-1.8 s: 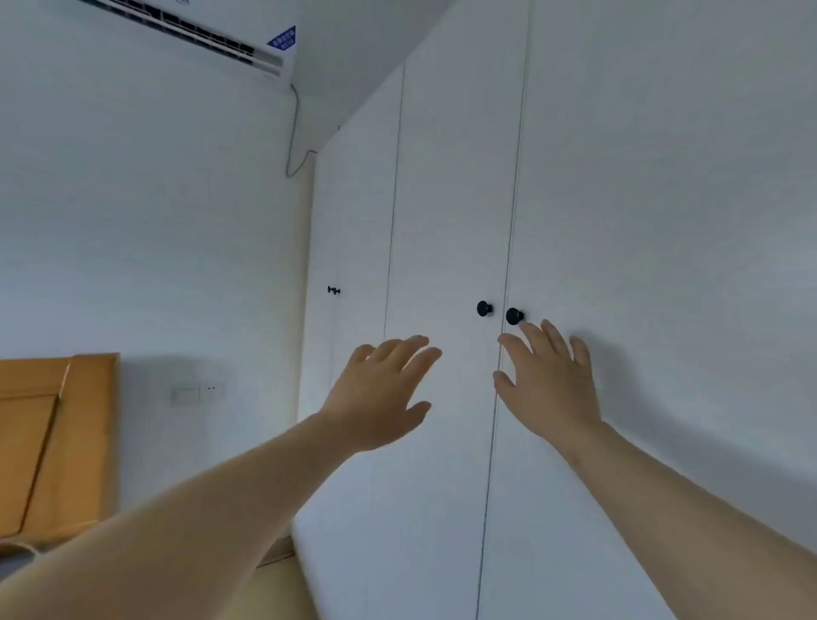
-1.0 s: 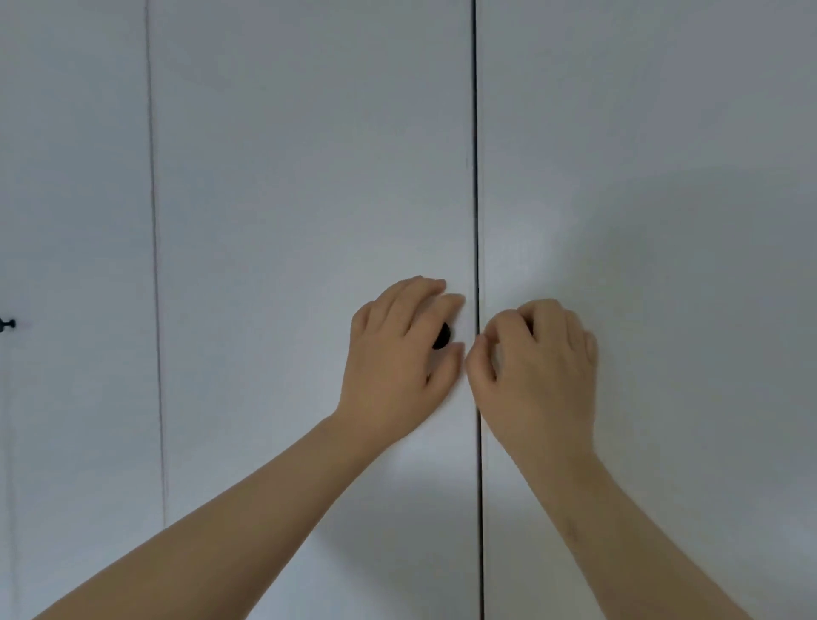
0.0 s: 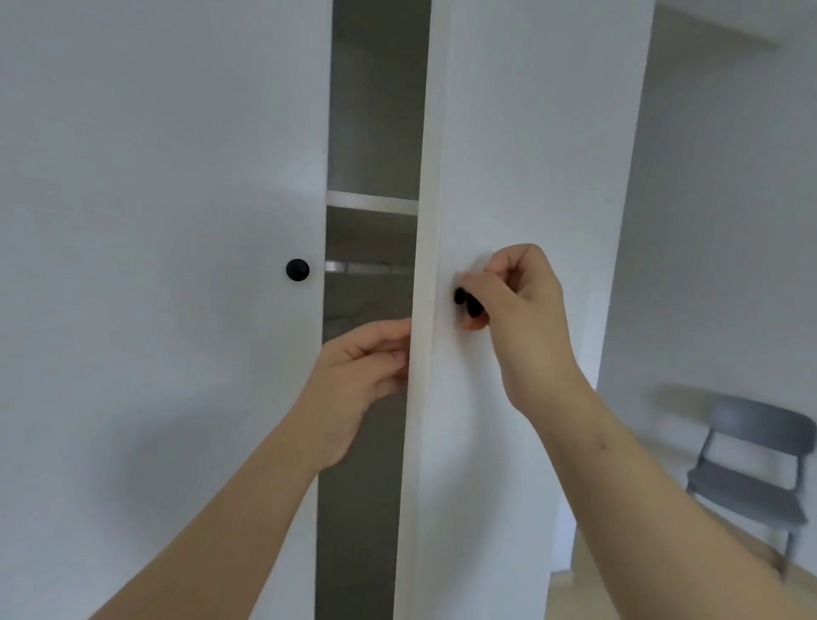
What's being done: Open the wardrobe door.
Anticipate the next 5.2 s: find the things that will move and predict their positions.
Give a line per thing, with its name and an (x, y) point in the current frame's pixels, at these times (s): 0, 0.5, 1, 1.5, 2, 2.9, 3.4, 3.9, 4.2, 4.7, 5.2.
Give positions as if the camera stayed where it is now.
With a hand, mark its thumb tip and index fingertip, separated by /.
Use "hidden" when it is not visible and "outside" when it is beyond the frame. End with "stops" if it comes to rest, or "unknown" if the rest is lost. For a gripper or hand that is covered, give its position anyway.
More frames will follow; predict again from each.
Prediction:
white wardrobe door with black knob: (523, 313) (622, 306) (656, 315) (649, 342) (669, 296) stops
white wardrobe door with black knob: (160, 307) (160, 307) (160, 307) (160, 307) (160, 307) (104, 243) (80, 271) outside outside hidden hidden
left hand: (404, 353)/(440, 321) (741, 430)/(800, 341) outside outside (654, 371)/(674, 356) (284, 278)/(301, 252) (256, 278)/(287, 263) (9, 270)/(24, 253) outside unknown
right hand: (464, 273)/(489, 275) outside outside outside (802, 354)/outside (355, 318)/(372, 281) (330, 316)/(321, 282) (125, 311)/(67, 293) unknown

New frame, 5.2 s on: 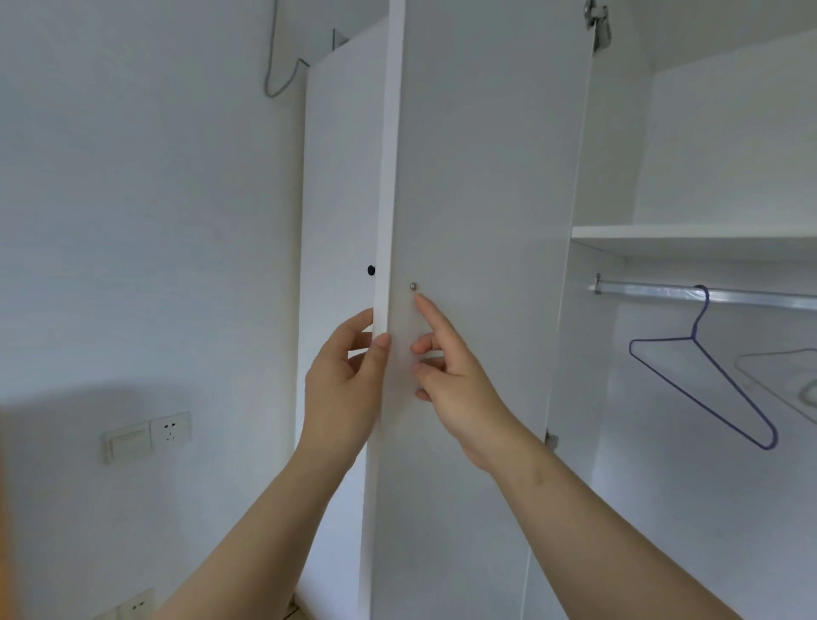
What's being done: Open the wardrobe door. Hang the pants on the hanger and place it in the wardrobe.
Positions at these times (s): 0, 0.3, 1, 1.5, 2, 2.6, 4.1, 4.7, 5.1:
white wardrobe door with black knob: (472, 307) (477, 331) (477, 331) hidden hidden hidden hidden hidden hidden
left hand: (383, 327)/(392, 307) (431, 386)/(427, 341) outside unknown
right hand: (410, 353)/(410, 292) (452, 388)/(466, 334) outside unknown

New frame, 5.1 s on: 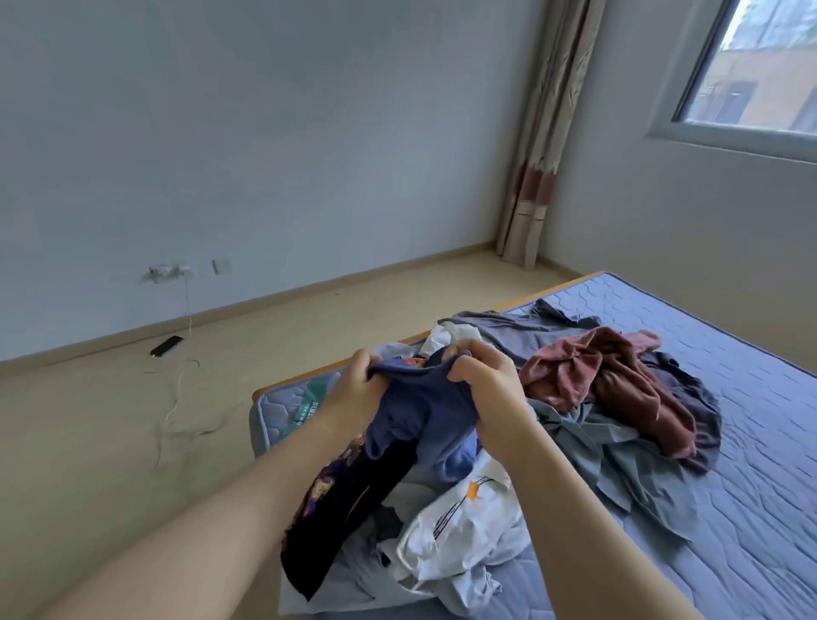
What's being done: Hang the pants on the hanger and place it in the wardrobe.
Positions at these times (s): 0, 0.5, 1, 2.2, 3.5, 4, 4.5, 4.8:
blue pants: (428, 415) (374, 346) (346, 418) hidden hidden hidden hidden hidden
left hand: (379, 365)/(384, 370) (344, 188)/(331, 180) (239, 306)/(253, 306) unknown
right hand: (448, 375)/(444, 368) (402, 251)/(403, 255) (350, 312)/(336, 311) unknown

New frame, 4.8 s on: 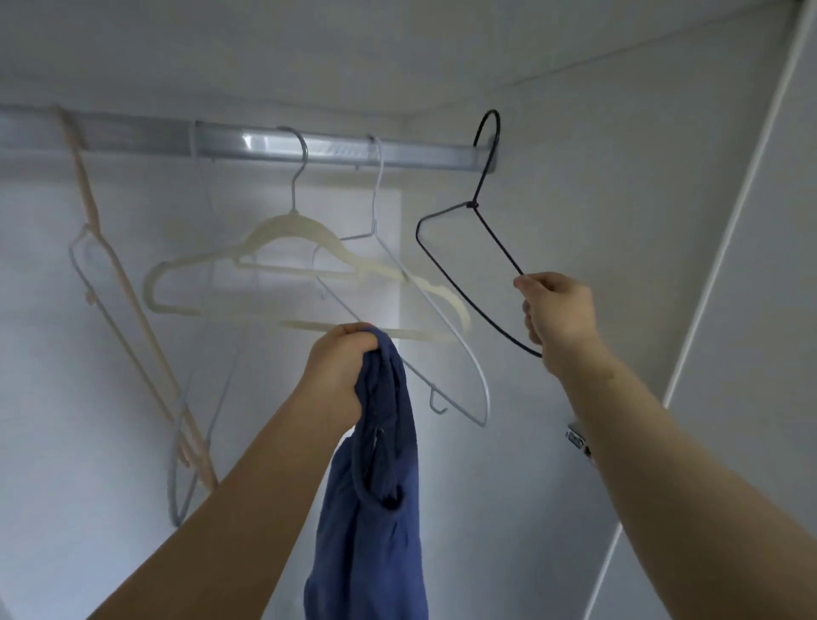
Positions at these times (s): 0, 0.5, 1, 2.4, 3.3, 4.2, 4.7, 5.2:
blue pants: (373, 505) (382, 597) outside outside outside outside outside outside
dark purple wire hanger: (477, 258) (505, 315) outside outside outside outside (588, 553) (473, 595)
left hand: (376, 351)/(384, 341) (382, 413)/(388, 402) (531, 613)/(563, 608) (534, 576)/(554, 603) outside outside (344, 504)/(347, 510) outside/(244, 578)
right hand: (518, 282)/(515, 289) (554, 346)/(544, 351) outside outside outside outside outside outside

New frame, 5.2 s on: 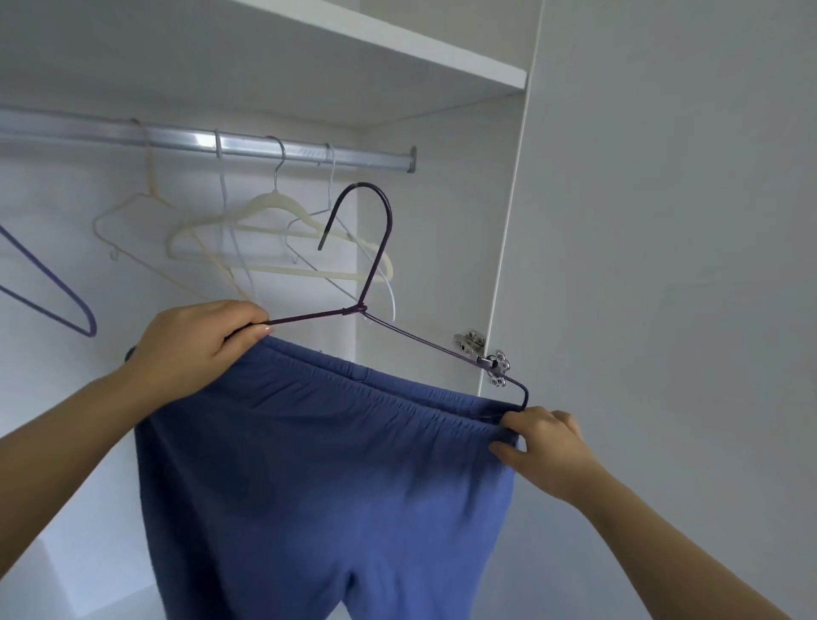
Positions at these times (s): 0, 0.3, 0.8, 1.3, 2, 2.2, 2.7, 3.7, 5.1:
blue pants: (325, 486) (313, 495) (348, 512) (441, 518) (447, 383) (425, 334) (388, 261) (392, 278) (464, 374)
dark purple wire hanger: (357, 345) (355, 367) (396, 372) (432, 395) (427, 287) (412, 237) (386, 174) (385, 200) (438, 239)
left hand: (262, 324)/(260, 333) (268, 333)/(257, 357) (299, 349)/(300, 356) (354, 366)/(365, 369) (376, 239)/(385, 242) (376, 204)/(381, 208) (350, 161)/(344, 139) (353, 174)/(345, 141) (601, 514)/(598, 494)
right hand: (492, 429)/(504, 433) (491, 420)/(503, 421) (468, 405)/(479, 415) (490, 420)/(519, 439) (473, 337)/(471, 342) (455, 284)/(452, 286) (421, 211)/(421, 210) (427, 241)/(430, 238) (631, 539)/(622, 542)

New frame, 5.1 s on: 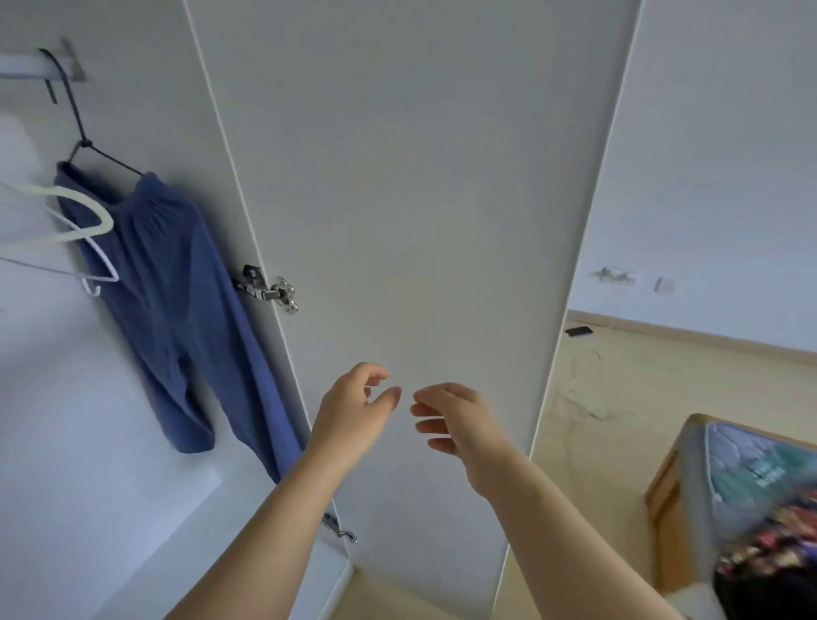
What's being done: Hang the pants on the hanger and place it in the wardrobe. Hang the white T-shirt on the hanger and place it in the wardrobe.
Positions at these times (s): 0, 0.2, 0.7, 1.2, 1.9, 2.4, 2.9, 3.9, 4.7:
left hand: (394, 383)/(391, 369) (441, 445)/(441, 434) outside outside outside outside outside outside outside
right hand: (415, 391)/(409, 397) (470, 455)/(464, 459) outside outside outside outside outside outside outside

